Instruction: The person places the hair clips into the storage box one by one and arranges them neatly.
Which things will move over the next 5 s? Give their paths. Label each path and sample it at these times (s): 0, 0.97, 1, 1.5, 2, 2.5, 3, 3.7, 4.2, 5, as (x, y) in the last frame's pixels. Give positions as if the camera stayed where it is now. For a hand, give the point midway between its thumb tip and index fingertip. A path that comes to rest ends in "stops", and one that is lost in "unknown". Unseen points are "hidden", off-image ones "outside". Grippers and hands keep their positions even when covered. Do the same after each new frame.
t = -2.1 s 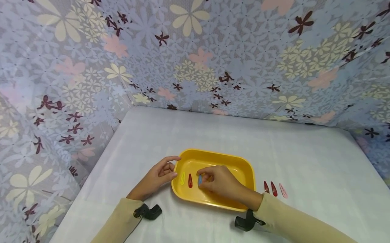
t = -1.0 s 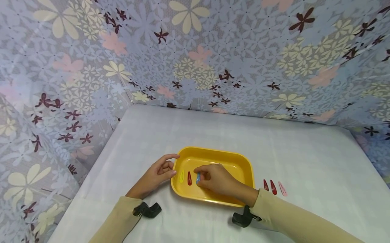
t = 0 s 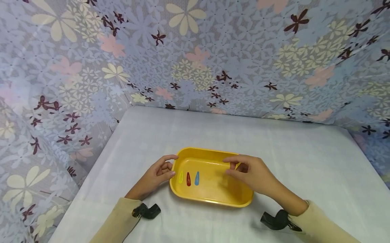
right hand: (229, 167) (287, 172) (288, 172) (290, 182) (287, 185) (284, 185) (282, 186) (282, 186) (283, 184) (284, 183)

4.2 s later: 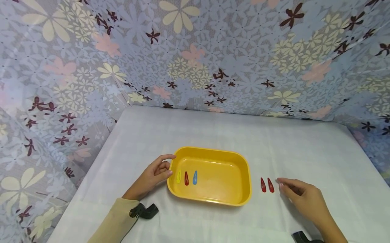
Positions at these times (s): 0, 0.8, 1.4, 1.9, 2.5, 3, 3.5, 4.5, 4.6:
pink hair clip: (280, 185) (280, 184) (281, 180) (277, 179) (268, 176) (259, 174) (242, 172) (209, 168) (207, 169)
right hand: (281, 181) (283, 181) (283, 177) (280, 176) (271, 172) (261, 171) (244, 170) (212, 169) (211, 169)

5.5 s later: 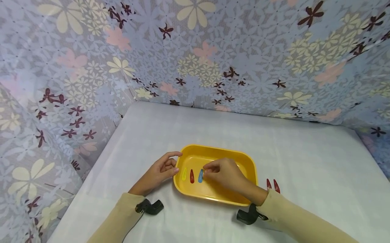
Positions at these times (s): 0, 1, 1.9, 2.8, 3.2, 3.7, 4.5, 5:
right hand: (208, 172) (209, 178) (231, 165) (287, 177) (287, 183) (282, 185) (279, 186) (277, 185)

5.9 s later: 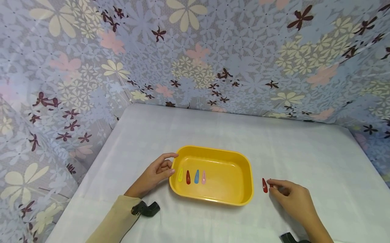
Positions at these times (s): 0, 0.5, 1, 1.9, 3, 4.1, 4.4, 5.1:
red hair clip: (271, 185) (272, 185) (275, 181) (274, 179) (259, 169) (222, 167) (217, 167) (209, 173)
right hand: (272, 184) (272, 183) (275, 179) (277, 177) (261, 166) (225, 168) (220, 167) (212, 174)

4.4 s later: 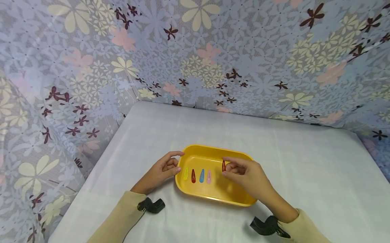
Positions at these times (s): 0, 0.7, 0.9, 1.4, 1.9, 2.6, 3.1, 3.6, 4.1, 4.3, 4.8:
red hair clip: (224, 166) (215, 173) (214, 173) (215, 175) (216, 177) stops
right hand: (226, 166) (217, 173) (217, 175) (217, 176) (217, 177) (220, 168) (270, 154) (276, 178) (275, 184) (274, 183) (270, 183)

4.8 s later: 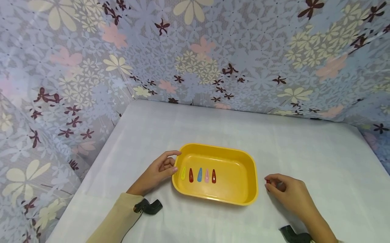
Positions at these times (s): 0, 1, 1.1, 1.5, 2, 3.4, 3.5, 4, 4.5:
red hair clip: (268, 182) (267, 184) (268, 184) (268, 181) (268, 179) (236, 165) (233, 166) (224, 169) (222, 173)
right hand: (269, 181) (268, 183) (268, 183) (269, 180) (270, 176) (239, 166) (236, 166) (228, 169) (225, 173)

